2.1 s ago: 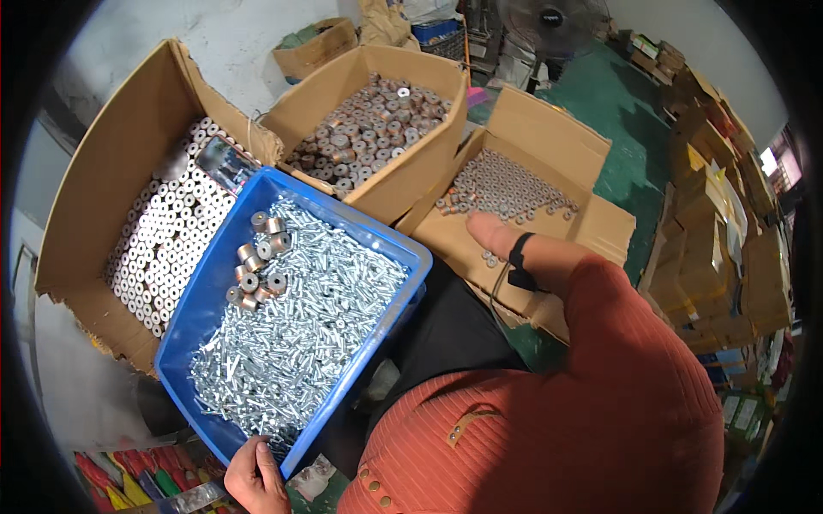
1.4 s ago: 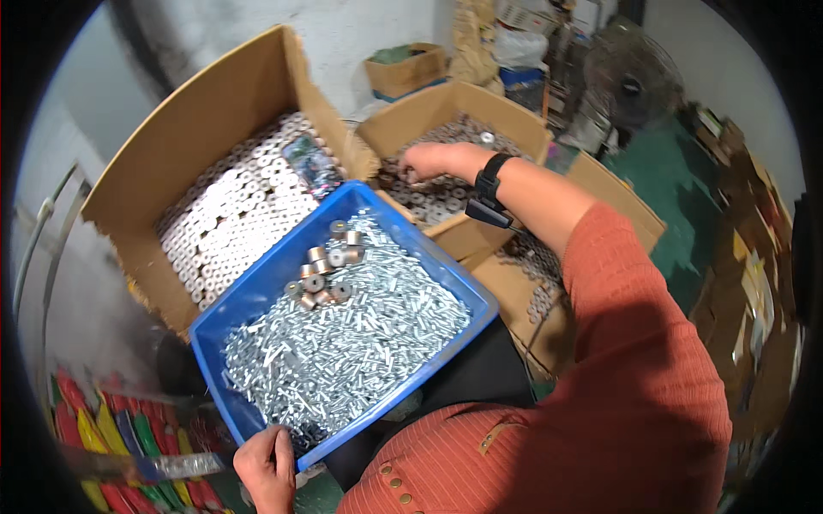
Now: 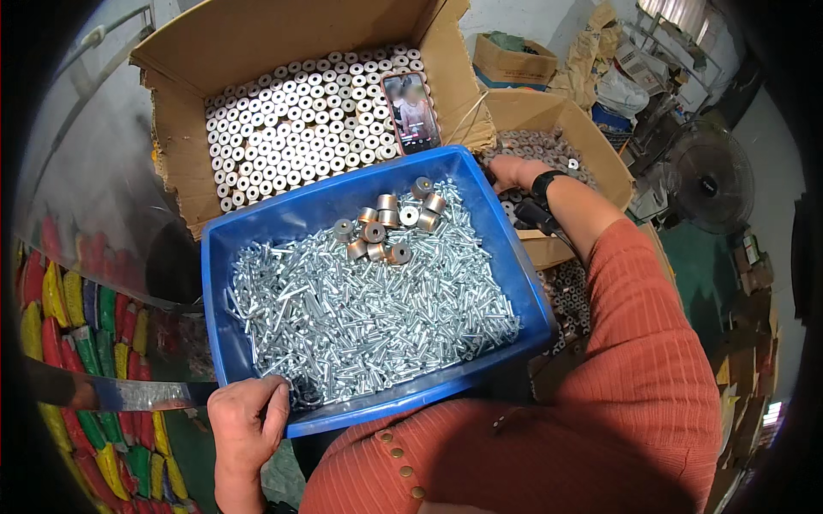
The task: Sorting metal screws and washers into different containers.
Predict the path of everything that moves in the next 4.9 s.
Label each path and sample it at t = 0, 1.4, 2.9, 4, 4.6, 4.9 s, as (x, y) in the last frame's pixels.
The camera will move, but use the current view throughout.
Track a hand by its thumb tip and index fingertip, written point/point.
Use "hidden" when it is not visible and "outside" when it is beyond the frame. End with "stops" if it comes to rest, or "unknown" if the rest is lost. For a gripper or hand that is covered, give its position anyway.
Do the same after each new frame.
small bunch of silver screws: hidden hidden hidden (403, 302) (279, 232) (239, 232)
right hand: (494, 199)/(494, 177) (394, 260)/(394, 236) (361, 283)/(338, 258) (403, 320)/(405, 310) (275, 244)/(290, 235) (289, 241)/(299, 230)

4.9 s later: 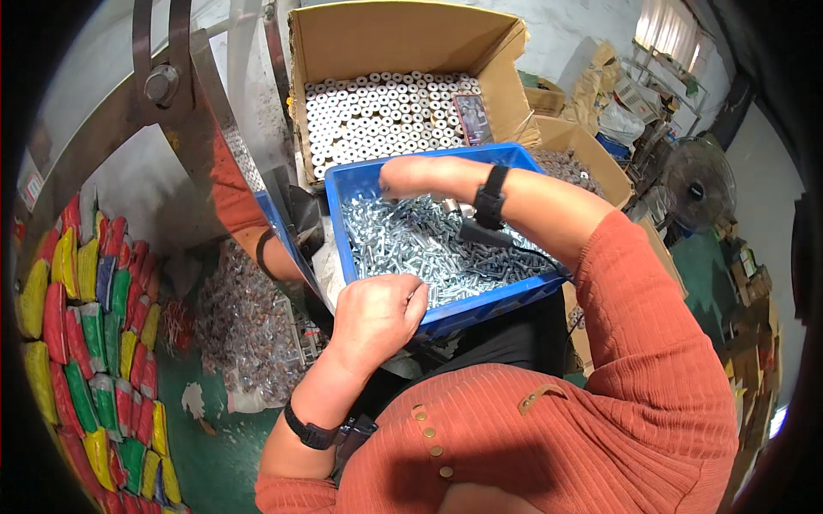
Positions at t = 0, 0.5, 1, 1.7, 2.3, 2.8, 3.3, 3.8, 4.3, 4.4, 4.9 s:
copper-colored metal cylinder: hidden hidden (506, 177) (506, 177) (506, 177) (506, 177) (506, 177) (504, 178) (364, 180) hidden hidden
small bunch of silver screws: (352, 183) (295, 166) hidden hidden hidden hidden hidden hidden hidden hidden hidden
left hand: (423, 288)/(415, 293) (423, 292)/(413, 295) (391, 288)/(388, 287) (390, 289)/(382, 294) (399, 295)/(388, 293) (406, 296)/(401, 297) (408, 291)/(403, 292) (415, 288)/(411, 290) (419, 289)/(412, 293) (423, 287)/(415, 291) (416, 289)/(408, 288)
right hand: (386, 201)/(392, 197) (295, 170)/(297, 169) (594, 187)/(585, 189) (554, 272)/(551, 271) (578, 192)/(573, 194) (534, 217)/(523, 207) (532, 218)/(521, 204) (504, 179)/(507, 169) (369, 179)/(390, 186) (322, 167)/(331, 170) (480, 258)/(452, 247)

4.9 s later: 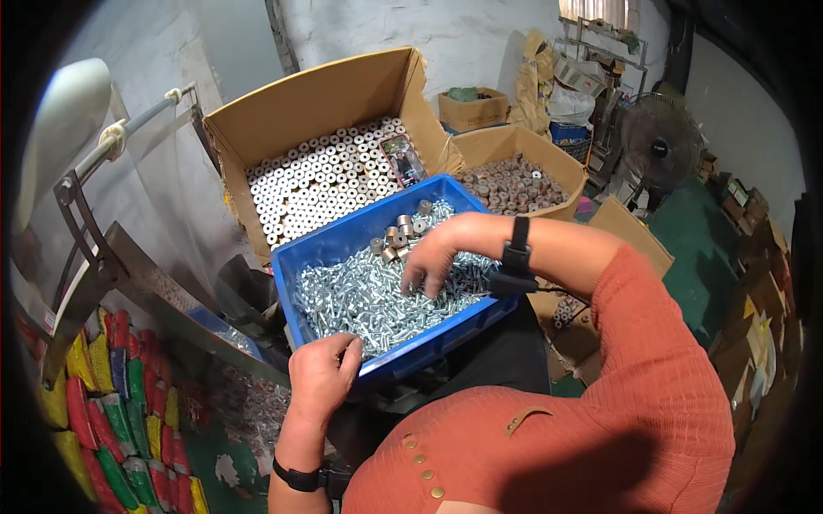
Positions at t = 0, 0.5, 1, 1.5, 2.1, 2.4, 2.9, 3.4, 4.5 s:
small bunch of silver screws: hidden (424, 287) (431, 258) (345, 241) (354, 262) (334, 261) (304, 259) (274, 257) hidden
right hand: (429, 295)/(403, 290) (439, 303)/(419, 299) (429, 264)/(430, 264) (335, 223)/(337, 234) (340, 261)/(341, 259) (335, 265)/(334, 263) (332, 264)/(331, 267) (285, 259)/(288, 259) (549, 320)/(547, 317)

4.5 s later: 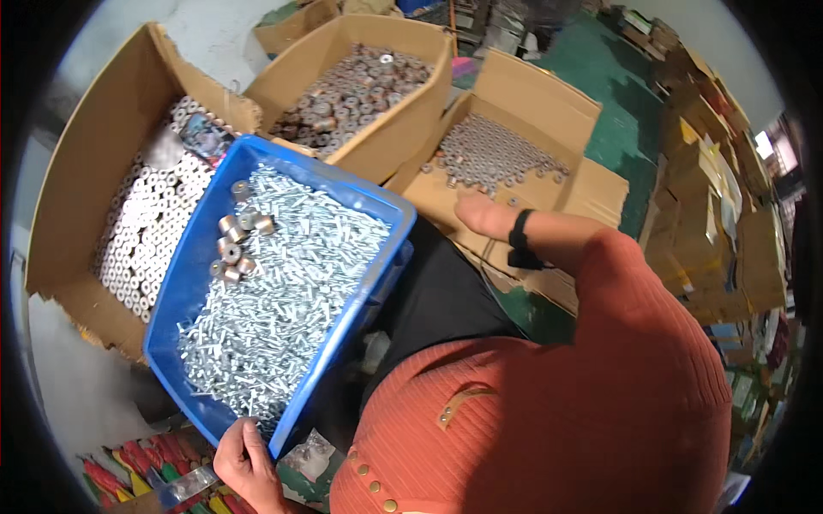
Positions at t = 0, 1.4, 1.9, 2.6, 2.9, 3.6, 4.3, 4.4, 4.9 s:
copper-colored metal cylinder: (265, 224) (265, 224) (265, 224) (252, 226) (246, 227) hidden hidden hidden hidden
right hand: (469, 214)/(466, 211) (335, 160)/(334, 157) (318, 168)/(324, 178) (284, 217)/(265, 223) (261, 235)/(245, 238) (162, 331)/(163, 321) (218, 292)/(222, 296) (220, 292)/(224, 295) (263, 294)/(255, 289)

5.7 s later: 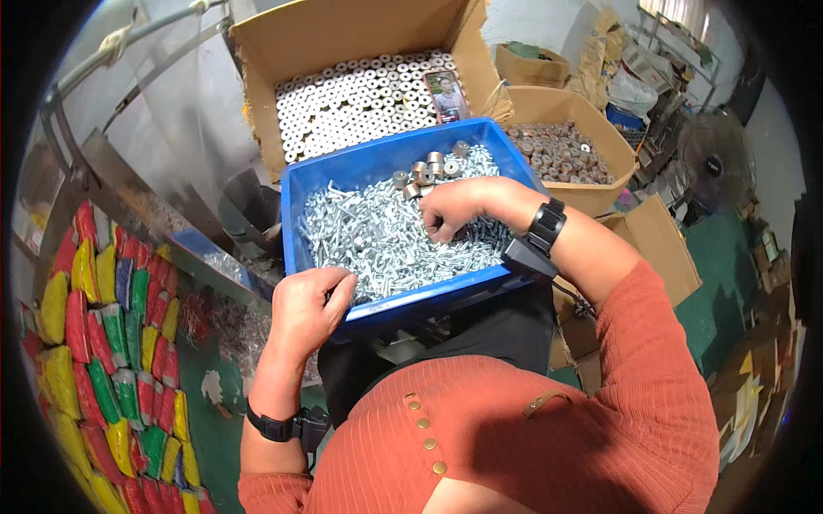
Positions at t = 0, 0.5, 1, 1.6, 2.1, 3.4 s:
small bunch of silver screws: (437, 227) (403, 161) hidden hidden hidden hidden
left hand: (350, 279)/(344, 280) (360, 282)/(355, 286) (376, 266)/(372, 271) (359, 278)/(355, 284) (324, 279)/(323, 282) (332, 289)/(329, 291)
right hand: (446, 242)/(441, 238) (396, 163)/(390, 168) (376, 153)/(376, 146) (290, 143)/(289, 143) (593, 207)/(590, 213) (561, 248)/(560, 249)

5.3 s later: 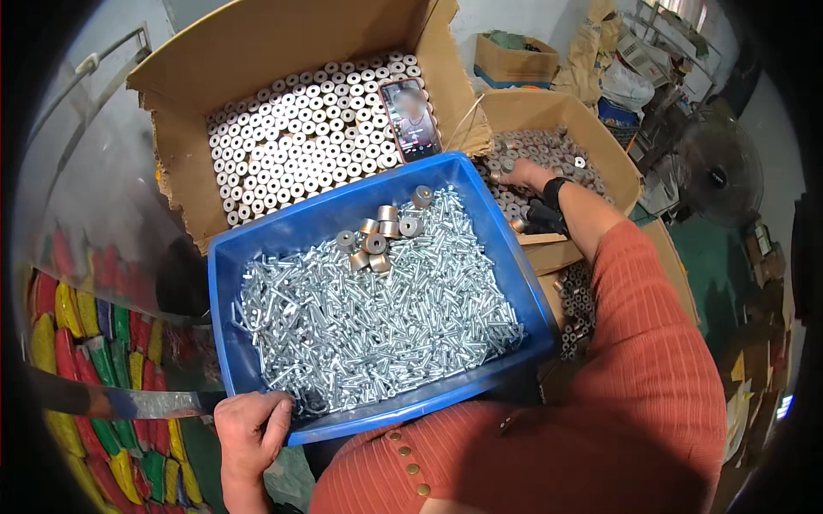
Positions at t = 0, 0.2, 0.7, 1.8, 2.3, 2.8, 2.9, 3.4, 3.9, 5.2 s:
handful of round metal spacers: (499, 176) (498, 178) (545, 138) (324, 241) hidden hidden hidden hidden hidden hidden
left hand: (286, 403)/(285, 403) (287, 404)/(286, 404) (289, 401)/(287, 403) (297, 398)/(295, 399) (295, 394)/(291, 393) (286, 388)/(282, 384) (284, 386)/(279, 381) (285, 393)/(283, 388) (292, 398)/(292, 392) (296, 398)/(296, 394)
right hand: (493, 181)/(516, 176) (492, 182)/(514, 178) (548, 131)/(535, 129) (310, 251)/(328, 247) (243, 225)/(252, 220) (350, 294)/(332, 269) (359, 298)/(336, 270) (364, 294)/(359, 288) (363, 292)/(360, 285) (331, 284)/(345, 288)

